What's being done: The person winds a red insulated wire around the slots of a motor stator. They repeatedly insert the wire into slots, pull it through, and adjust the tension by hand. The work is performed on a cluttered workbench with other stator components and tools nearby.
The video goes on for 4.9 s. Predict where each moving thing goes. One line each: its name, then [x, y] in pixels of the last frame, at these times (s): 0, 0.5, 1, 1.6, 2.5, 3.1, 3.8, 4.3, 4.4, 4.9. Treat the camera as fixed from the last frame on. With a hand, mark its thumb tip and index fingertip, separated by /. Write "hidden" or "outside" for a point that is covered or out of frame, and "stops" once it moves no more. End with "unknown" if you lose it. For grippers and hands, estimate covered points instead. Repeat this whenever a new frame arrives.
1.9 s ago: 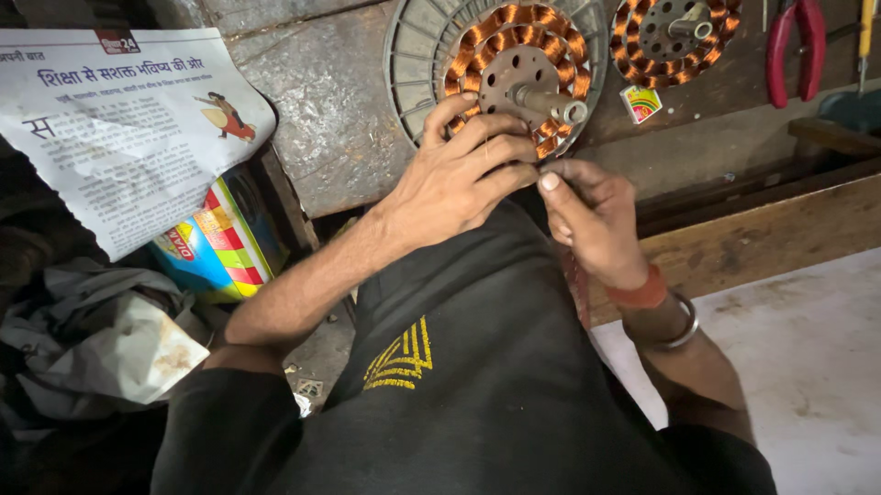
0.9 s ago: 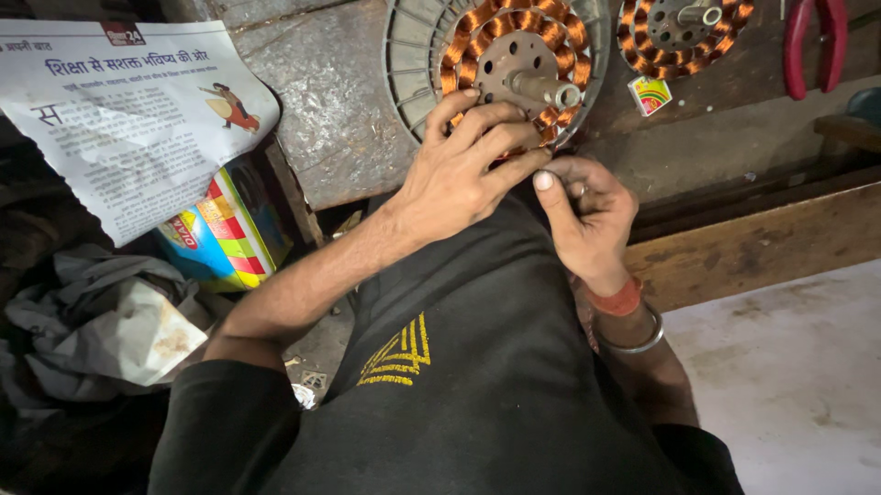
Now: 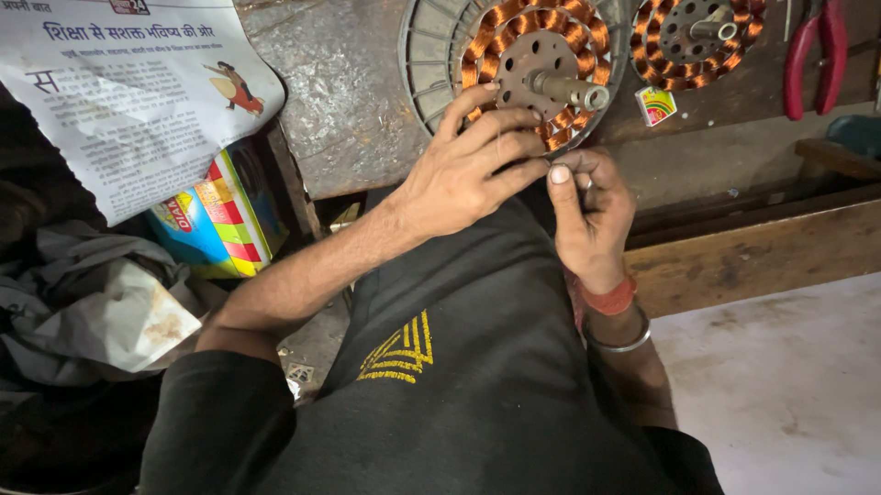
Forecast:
left hand: [517, 181]/[539, 164] [514, 186]/[535, 171] [523, 178]/[537, 165] [532, 186]/[538, 165] [538, 178]/[549, 159] [522, 183]/[547, 162] [537, 172]/[544, 149] [530, 177]/[543, 158] [535, 182]/[546, 161] [539, 188]/[546, 167]

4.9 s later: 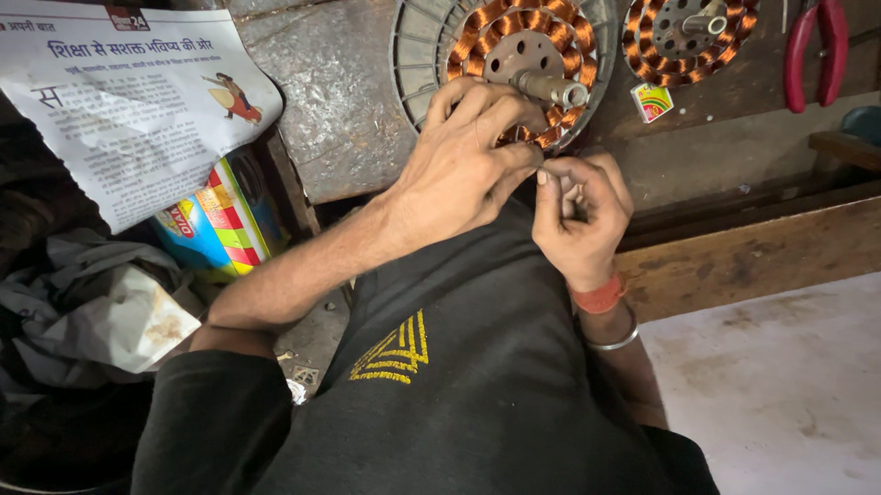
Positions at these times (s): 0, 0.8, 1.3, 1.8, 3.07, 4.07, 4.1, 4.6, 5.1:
red insulated wire: [540, 164] [515, 162] [549, 199] [547, 180] [552, 174] stops
thin grey binding thread: hidden hidden hidden hidden [671, 286] [634, 368] [629, 368] [601, 356] [627, 341]
left hand: [526, 182]/[532, 161] [491, 192]/[489, 179] [493, 194]/[479, 194] [503, 215]/[491, 203] [661, 294]/[636, 292] [509, 187]/[472, 171] [507, 179]/[476, 161] [516, 194]/[507, 183] [502, 235]/[480, 225]
right hand: [545, 171]/[549, 169] [530, 176]/[558, 154] [561, 213]/[569, 205] [653, 167]/[655, 164] [695, 298]/[706, 298] [868, 461]/[742, 485] [868, 461]/[742, 485] outside unknown

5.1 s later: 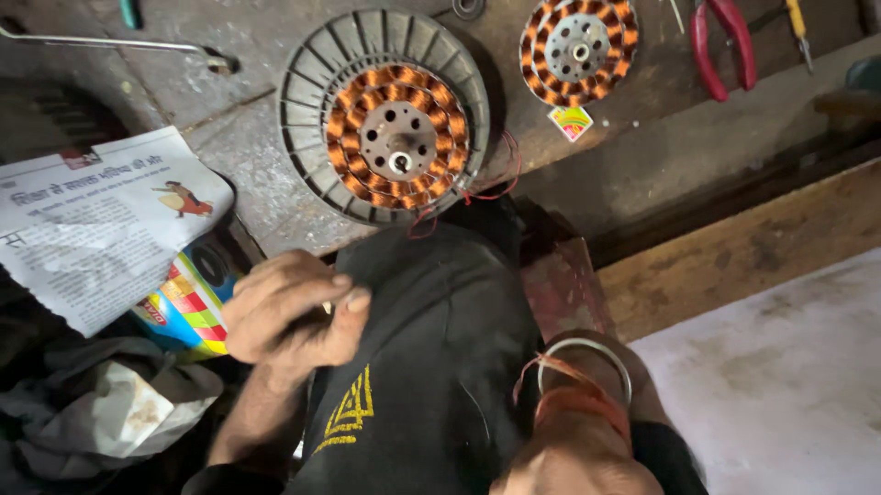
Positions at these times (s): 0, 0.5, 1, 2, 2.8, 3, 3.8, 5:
thin grey binding thread: [508, 361] [518, 342] [549, 246] [552, 270] [577, 262] [560, 269] [478, 281] hidden
left hand: [361, 284]/[341, 279] [527, 302]/[536, 246] [526, 237]/[540, 228] [541, 276]/[549, 258] [501, 283]/[501, 289] [457, 299]/[454, 292] [402, 249]/[392, 284] [199, 223]/[242, 269]

